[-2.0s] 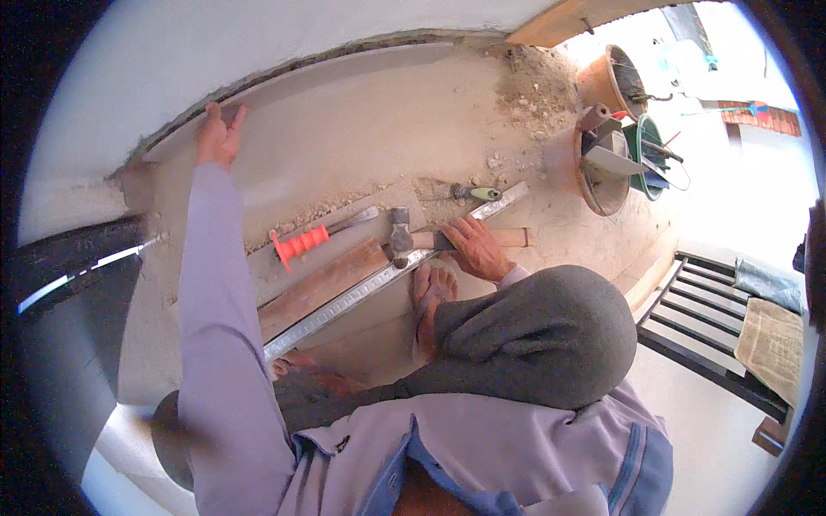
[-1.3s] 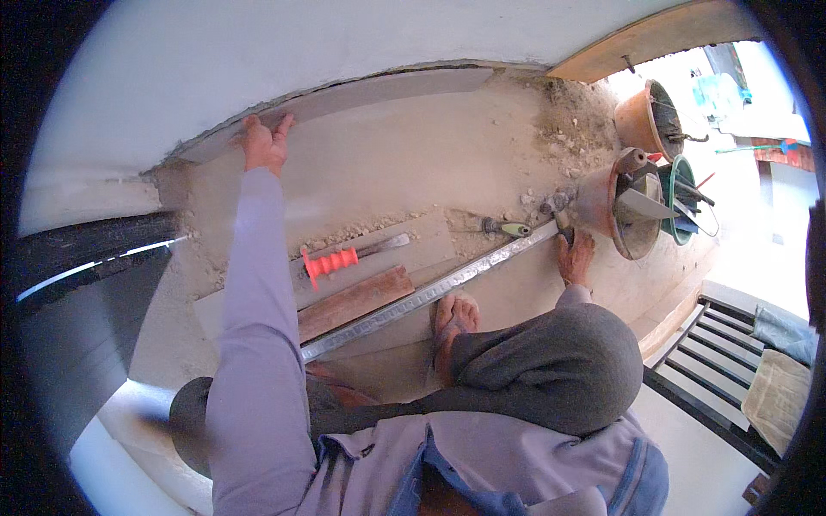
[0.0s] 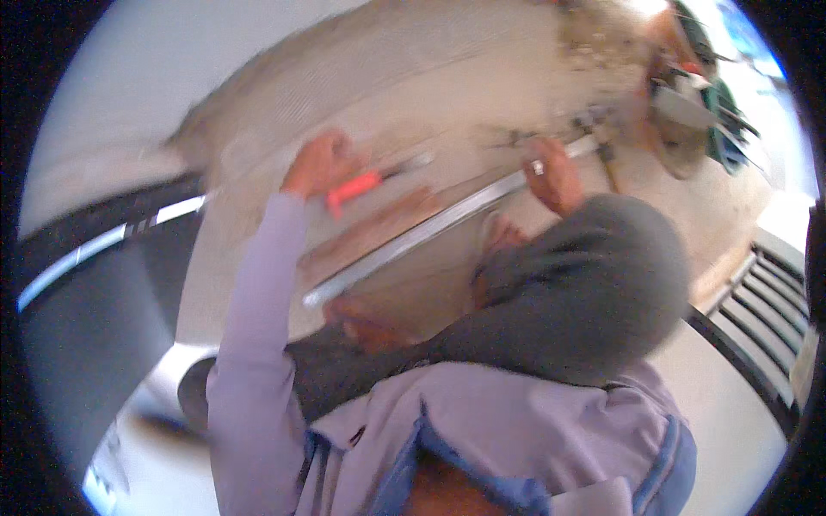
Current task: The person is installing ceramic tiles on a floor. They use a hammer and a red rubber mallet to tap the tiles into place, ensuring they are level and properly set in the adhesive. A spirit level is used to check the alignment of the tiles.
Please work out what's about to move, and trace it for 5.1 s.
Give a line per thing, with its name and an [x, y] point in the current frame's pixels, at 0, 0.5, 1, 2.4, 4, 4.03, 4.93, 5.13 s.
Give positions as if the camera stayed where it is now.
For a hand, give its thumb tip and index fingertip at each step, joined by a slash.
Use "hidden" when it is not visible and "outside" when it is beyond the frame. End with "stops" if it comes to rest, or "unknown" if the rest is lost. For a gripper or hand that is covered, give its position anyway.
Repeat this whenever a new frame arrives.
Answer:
ball-peen hammer with wooden handle: [604, 147] [595, 137] [615, 104] [577, 85] [581, 105] [581, 105] [576, 87] [559, 74]
chisel with red hand-guard grip: [361, 186] [376, 156] [493, 49] [514, 41] [494, 45] [495, 46] [475, 26] [479, 30]
left hand: [357, 164]/[342, 152] [393, 138]/[387, 145] [486, 9]/[496, 28] [490, 3]/[512, 16] [474, 4]/[494, 20] [474, 4]/[494, 19] outside/[477, 2] outside/[478, 4]
right hand: [527, 166]/[530, 142] [592, 160]/[605, 147] [565, 134]/[561, 126] [518, 100]/[515, 108] [524, 130]/[528, 136] [523, 130]/[527, 136] [514, 115]/[518, 122] [500, 104]/[505, 111]

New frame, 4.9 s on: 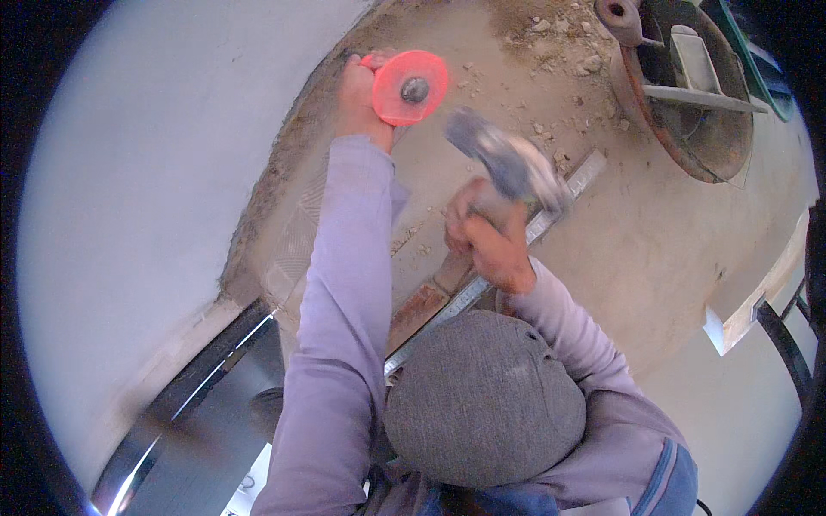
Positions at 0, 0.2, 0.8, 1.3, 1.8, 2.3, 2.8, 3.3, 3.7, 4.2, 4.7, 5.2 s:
ball-peen hammer with wooden handle: [497, 193] [476, 168] [536, 214] [552, 203] [603, 272] [511, 166] [562, 195] [511, 141] [541, 182] [542, 192] [546, 204] [526, 176]
chisel with red hand-guard grip: [398, 84] [404, 85] [432, 87] [435, 87] [446, 75] [454, 65] [433, 68] [423, 58] [434, 88] [438, 85] [443, 79] [436, 73]
left hand: [357, 53]/[375, 61] [360, 52]/[379, 60] [380, 54]/[406, 60] [386, 38]/[417, 53] [396, 27]/[425, 42] [394, 22]/[425, 37] [385, 24]/[412, 35] [389, 16]/[410, 28] [384, 41]/[413, 52] [385, 38]/[418, 51] [388, 38]/[416, 47] [383, 28]/[409, 39]
right hand: [462, 220]/[470, 225] [449, 202]/[458, 208] [483, 230]/[493, 227] [503, 218]/[508, 222] [518, 249]/[521, 242] [477, 195]/[486, 195] [514, 203]/[519, 210] [483, 175]/[490, 178] [494, 214]/[505, 209] [494, 221]/[503, 220] [494, 230]/[505, 223] [477, 211]/[483, 211]

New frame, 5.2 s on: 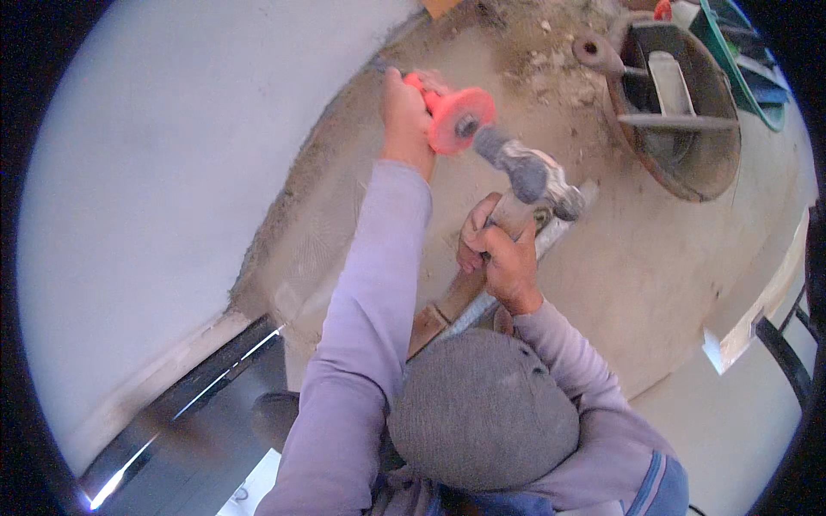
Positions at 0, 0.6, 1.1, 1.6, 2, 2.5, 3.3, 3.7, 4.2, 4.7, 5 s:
ball-peen hammer with wooden handle: [519, 204] [478, 170] [524, 209] [521, 210] [555, 201] [520, 200] [601, 249] [549, 212] [510, 180] [441, 152] [518, 229]
chisel with red hand-guard grip: [441, 108] [415, 107] [432, 113] [439, 121] [458, 102] [464, 89] [457, 88] [453, 85] [450, 90] [469, 73] [485, 140]
left hand: [395, 65]/[417, 77] [381, 75]/[404, 89] [402, 69]/[417, 85] [416, 75]/[431, 91] [422, 55]/[441, 65] [423, 42]/[443, 57] [414, 50]/[435, 62] [422, 48]/[434, 58] [423, 50]/[439, 58] [432, 48]/[449, 52] [443, 89]/[465, 102]
right hand: [474, 236]/[479, 236] [463, 214]/[469, 217] [490, 242]/[504, 235] [485, 230]/[489, 227] [588, 221]/[521, 224] [509, 211]/[494, 217] [594, 229]/[519, 232] [522, 199]/[494, 214] [570, 192]/[520, 216] [524, 163]/[517, 190] [571, 219]/[549, 238]

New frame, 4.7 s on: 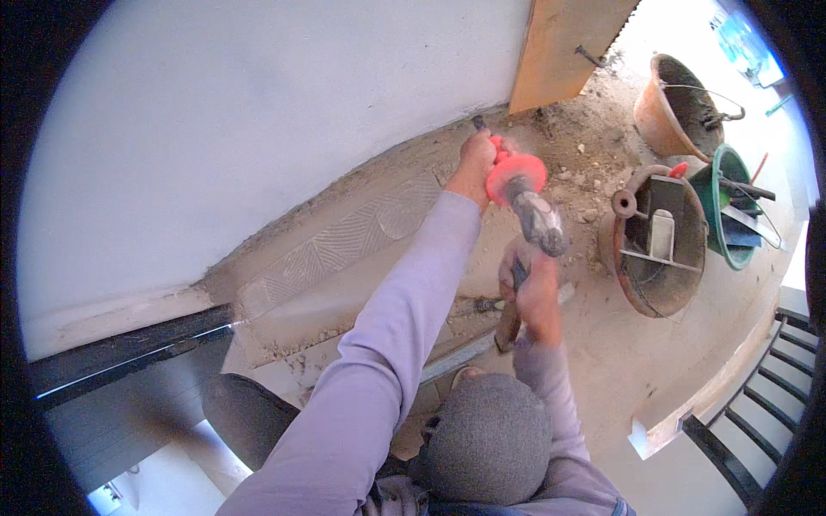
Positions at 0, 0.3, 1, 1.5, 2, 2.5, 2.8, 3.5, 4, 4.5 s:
ball-peen hammer with wooden handle: [529, 245] [555, 303] [551, 316] [544, 324] [567, 307] [583, 321] stops
chisel with red hand-guard grip: [505, 164] [497, 225] [500, 194] [493, 180] [465, 317] [435, 314] [418, 312] [457, 277] [435, 306] [435, 306]
long ceramic skirting tile: [339, 245] [339, 245] [339, 245] [339, 245] [339, 245] [339, 245] [335, 245] [391, 249] [368, 277] [358, 278]
left hand: [485, 131]/[498, 141] [481, 171]/[495, 188] [476, 142]/[493, 161] [468, 132]/[487, 151] [487, 269]/[483, 281] [448, 348]/[444, 337] [329, 283]/[313, 249] [377, 283]/[370, 241] [336, 324]/[328, 278] [327, 316]/[317, 268]
right hand: [537, 257]/[522, 275] [558, 307]/[531, 318] [517, 320]/[517, 319] [498, 307]/[501, 306] [556, 318]/[567, 318] [574, 332]/[589, 327] [538, 326]/[549, 311] [473, 307]/[475, 292] [451, 188]/[434, 176] [476, 234]/[477, 214]

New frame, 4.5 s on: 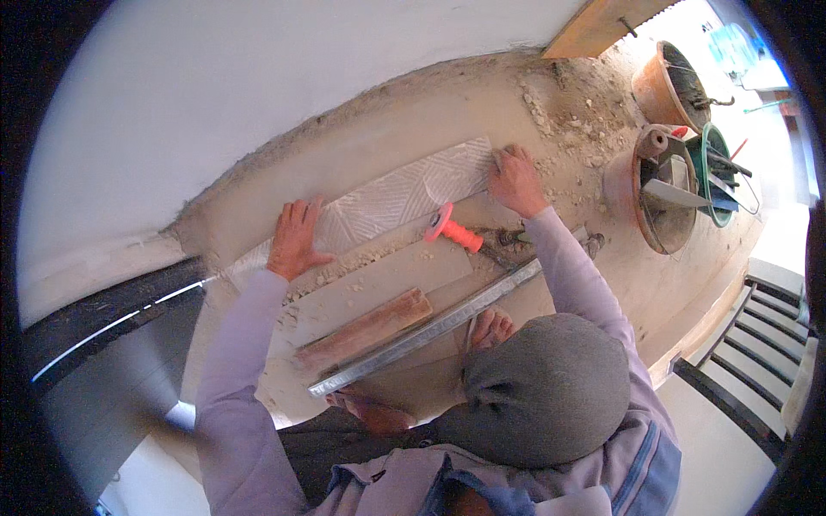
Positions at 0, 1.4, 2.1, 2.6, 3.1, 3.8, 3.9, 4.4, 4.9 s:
long ceramic skirting tile: [368, 210] [349, 147] [358, 115] [420, 92] [348, 112] [347, 117] [355, 109] [351, 115] [350, 118]
long metal straightedge level: [452, 317] [452, 317] [452, 317] [442, 322] [455, 335] [790, 213] hidden hidden outside
left hand: [327, 256]/[321, 198] [317, 195]/[306, 161] [317, 141]/[273, 154] [295, 126]/[288, 142] [295, 129]/[298, 124] [306, 129]/[304, 123] [311, 133]/[302, 123] [322, 127]/[318, 119] [307, 134]/[316, 127]
right hand: [495, 170]/[497, 151] [477, 100]/[473, 97] [478, 87]/[475, 90] [478, 298]/[464, 282] [494, 329]/[474, 306] [751, 381]/[761, 352] [784, 344]/[806, 301] [511, 39]/[542, 17] [480, 6]/[502, 4]

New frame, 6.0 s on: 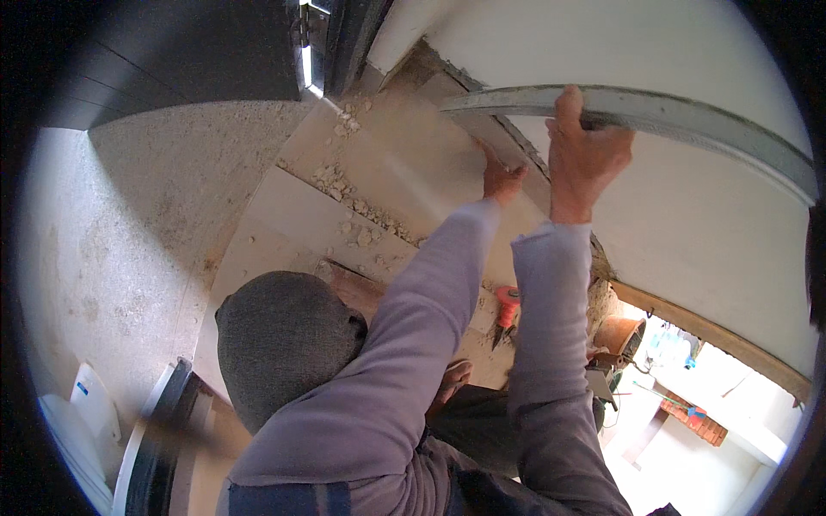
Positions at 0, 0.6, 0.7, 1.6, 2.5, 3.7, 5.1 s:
long ceramic skirting tile: [498, 141] [499, 140] [510, 145] [520, 171] [465, 212] [474, 236] [474, 236]
long metal straightedge level: [645, 111] [615, 85] [629, 91] [541, 346] [449, 359] [487, 341] [487, 341]
left hand: [529, 169]/[491, 139] [575, 126]/[553, 115] [570, 150]/[541, 132] [520, 182]/[502, 149] [444, 197]/[438, 195] [502, 216]/[521, 201] [405, 218]/[382, 198]
right hand: [573, 92]/[584, 114] [537, 84]/[547, 109] [550, 98]/[559, 124] [523, 430]/[526, 424] [482, 407]/[483, 404] [519, 293]/[519, 276] [504, 422]/[500, 423]

